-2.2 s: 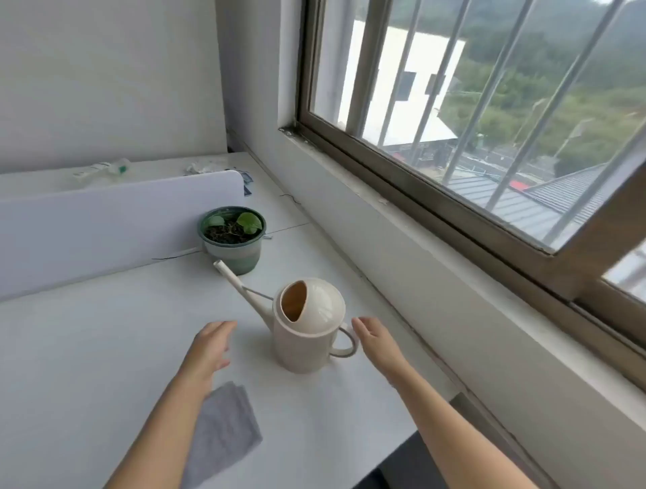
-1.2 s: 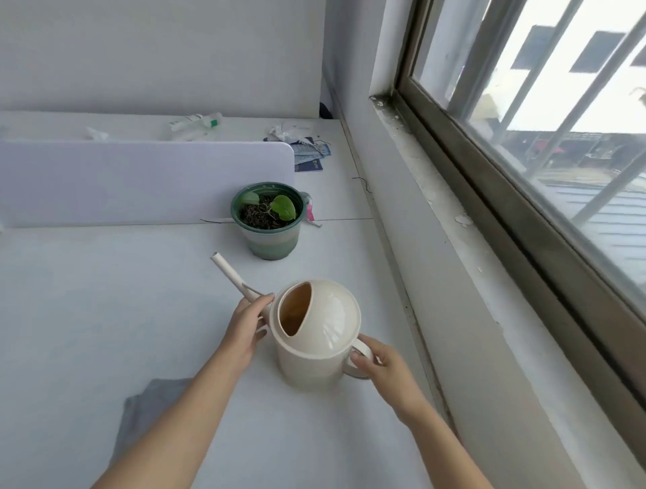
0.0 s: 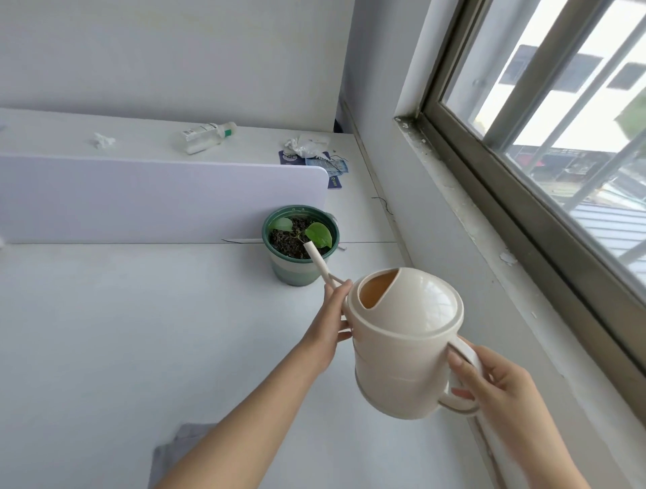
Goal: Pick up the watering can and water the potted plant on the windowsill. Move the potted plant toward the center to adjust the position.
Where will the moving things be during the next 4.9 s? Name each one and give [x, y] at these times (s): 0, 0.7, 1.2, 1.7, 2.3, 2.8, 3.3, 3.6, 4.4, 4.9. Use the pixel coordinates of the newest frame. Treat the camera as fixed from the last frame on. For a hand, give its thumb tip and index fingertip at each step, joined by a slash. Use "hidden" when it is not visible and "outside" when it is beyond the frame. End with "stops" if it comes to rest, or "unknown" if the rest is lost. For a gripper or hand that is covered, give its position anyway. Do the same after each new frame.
cream watering can: [404, 341] [396, 329] [394, 323] [416, 379] [361, 422] [339, 416] [336, 421] stops
left hand: [352, 282]/[353, 277] [342, 272]/[354, 273] [338, 266]/[349, 266] [376, 325]/[367, 311] [326, 399]/[312, 373] [300, 409]/[280, 374] [262, 336]/[236, 310] [282, 255]/[257, 242] [261, 224]/[261, 229] [265, 227]/[263, 232]
right hand: [446, 355]/[436, 332] [429, 332]/[421, 320] [425, 330]/[416, 320] [453, 419]/[446, 422] [408, 477]/[412, 487] [389, 458]/[389, 460] [392, 350]/[376, 331] [358, 273]/[349, 260] [333, 231]/[332, 225] [336, 233]/[336, 227]

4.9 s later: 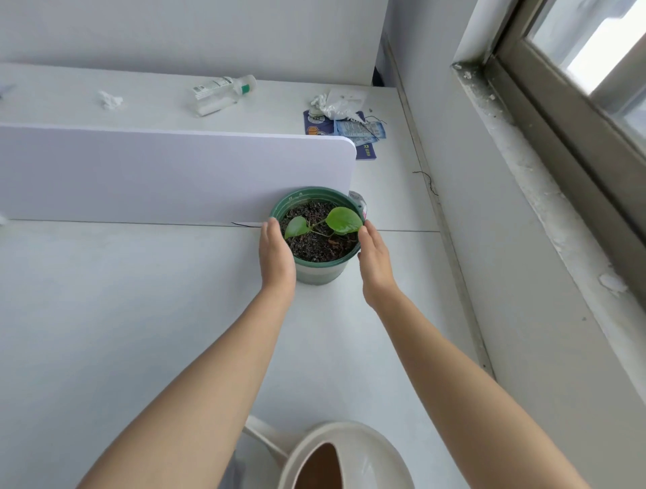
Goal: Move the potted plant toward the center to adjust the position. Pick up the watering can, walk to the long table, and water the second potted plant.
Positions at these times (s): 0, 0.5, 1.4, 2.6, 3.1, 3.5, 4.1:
cream watering can: [341, 460] [341, 460] [341, 460] outside outside hidden hidden
left hand: [270, 218]/[272, 219] [176, 330]/[172, 295] [250, 437]/[228, 397] outside unknown
right hand: [361, 228]/[362, 216] [432, 325]/[415, 313] outside outside unknown

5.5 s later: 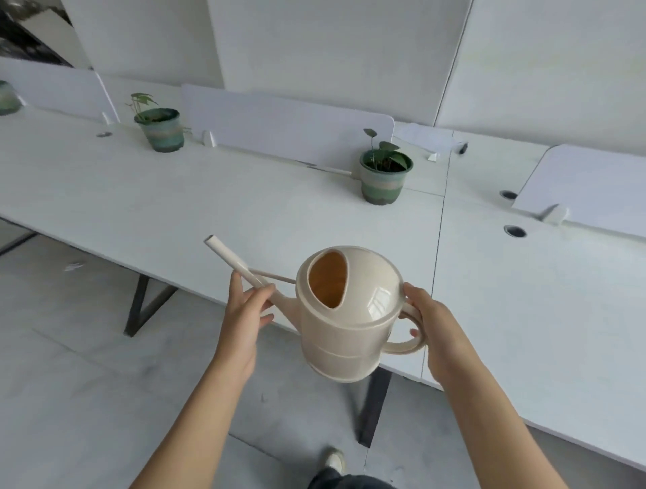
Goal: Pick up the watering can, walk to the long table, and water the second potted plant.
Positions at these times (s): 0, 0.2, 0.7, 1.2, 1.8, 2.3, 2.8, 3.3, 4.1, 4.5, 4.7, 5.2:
cream watering can: [346, 313] [353, 273] [378, 223] [384, 208] [410, 209] [432, 192] [413, 191] [416, 208] [377, 255] [343, 243] [342, 238] [340, 236]
left hand: [270, 282]/[260, 260] [291, 240]/[280, 222] [340, 181]/[344, 179] [363, 164]/[370, 165] [380, 159]/[390, 174] [394, 146]/[415, 164] [378, 139]/[400, 164] [377, 152]/[396, 173] [338, 202]/[342, 205] [298, 202]/[301, 200] [295, 199]/[298, 196] [296, 204]/[299, 207]
right hand: [401, 284]/[392, 305] [402, 248]/[394, 262] [419, 211]/[404, 215] [388, 187]/[388, 195] [422, 182]/[415, 182] [440, 158]/[430, 161] [419, 158]/[412, 167] [422, 175]/[420, 197] [411, 241]/[394, 253] [375, 226]/[370, 243] [372, 222]/[366, 249] [372, 216]/[369, 234]

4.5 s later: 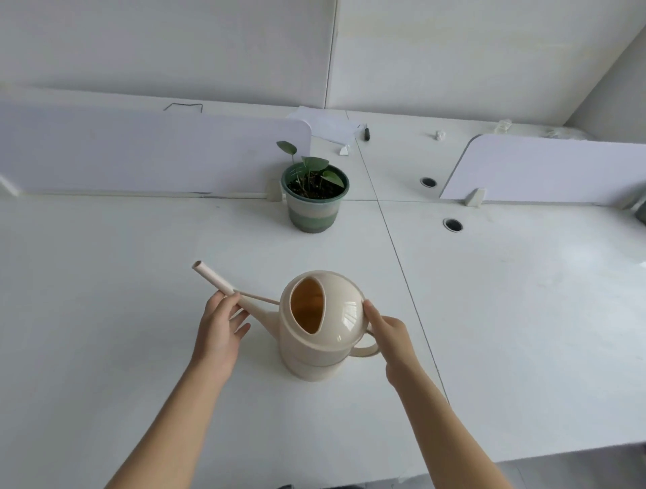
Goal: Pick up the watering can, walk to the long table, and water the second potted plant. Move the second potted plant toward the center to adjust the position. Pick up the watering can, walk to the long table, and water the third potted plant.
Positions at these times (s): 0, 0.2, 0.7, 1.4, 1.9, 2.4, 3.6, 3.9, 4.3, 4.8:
cream watering can: [319, 324] [312, 313] [306, 307] [308, 307] [308, 307] [308, 307] [308, 307] [308, 307] [310, 307] [307, 316]
left hand: [238, 293]/[243, 288] [232, 288]/[235, 283] [234, 292]/[236, 289] [287, 174]/[280, 179] [291, 177]/[287, 185] [311, 186]/[281, 186] [209, 304]/[216, 299] [224, 289]/[228, 282] [227, 286]/[228, 282] [225, 308]/[218, 295]
right hand: [364, 300]/[364, 323] [355, 291]/[352, 323] [347, 277]/[352, 304] [348, 185]/[354, 183] [342, 173]/[333, 168] [337, 177]/[346, 178] [353, 291]/[357, 286] [343, 298]/[360, 289] [321, 291]/[332, 298] [326, 307]/[370, 310]

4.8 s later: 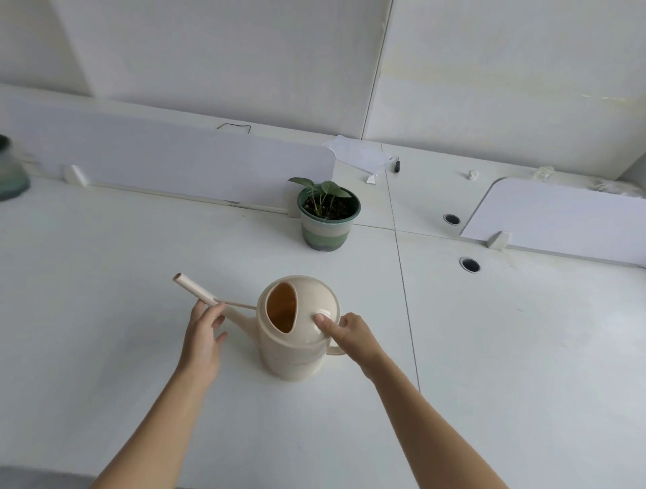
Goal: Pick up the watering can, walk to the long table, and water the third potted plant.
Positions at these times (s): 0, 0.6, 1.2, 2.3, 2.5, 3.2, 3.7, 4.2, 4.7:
cream watering can: [296, 327] outside hidden outside outside outside outside outside outside
left hand: [221, 303]/[219, 292] outside unknown
right hand: [306, 317]/[351, 328] outside/[259, 458] unknown

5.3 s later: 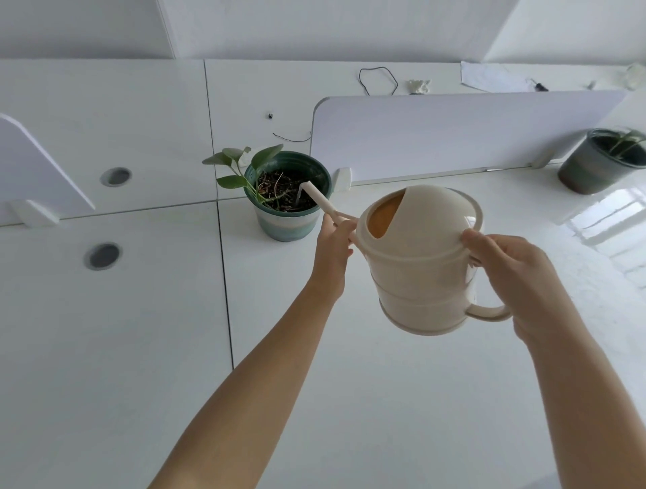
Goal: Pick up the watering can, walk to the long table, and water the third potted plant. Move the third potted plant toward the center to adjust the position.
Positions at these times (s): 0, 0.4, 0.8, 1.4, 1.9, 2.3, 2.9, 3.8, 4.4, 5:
cream watering can: [421, 259] [393, 236] [407, 223] [420, 292] [369, 403] [336, 445] [321, 448] [318, 353] stops
green pot with thin leaning seedling: [288, 196] [288, 196] [288, 196] [288, 196] [288, 196] [288, 196] [288, 196] [292, 192] [295, 186] [299, 185]
left hand: [363, 221]/[359, 218] [339, 198]/[335, 192] [352, 192]/[350, 186] [353, 239]/[350, 230] [275, 329]/[275, 314] [232, 392]/[225, 370] [216, 428]/[197, 392] [269, 197]/[266, 183] [296, 212]/[260, 191] [281, 229]/[241, 213]
right hand: [462, 233]/[466, 259] [433, 202]/[444, 245] [443, 186]/[458, 227] [468, 267]/[475, 300] [431, 369]/[408, 398] [395, 407]/[393, 438] [372, 388]/[396, 431] [329, 188]/[330, 173] [334, 159]/[324, 167] [348, 192]/[354, 183]

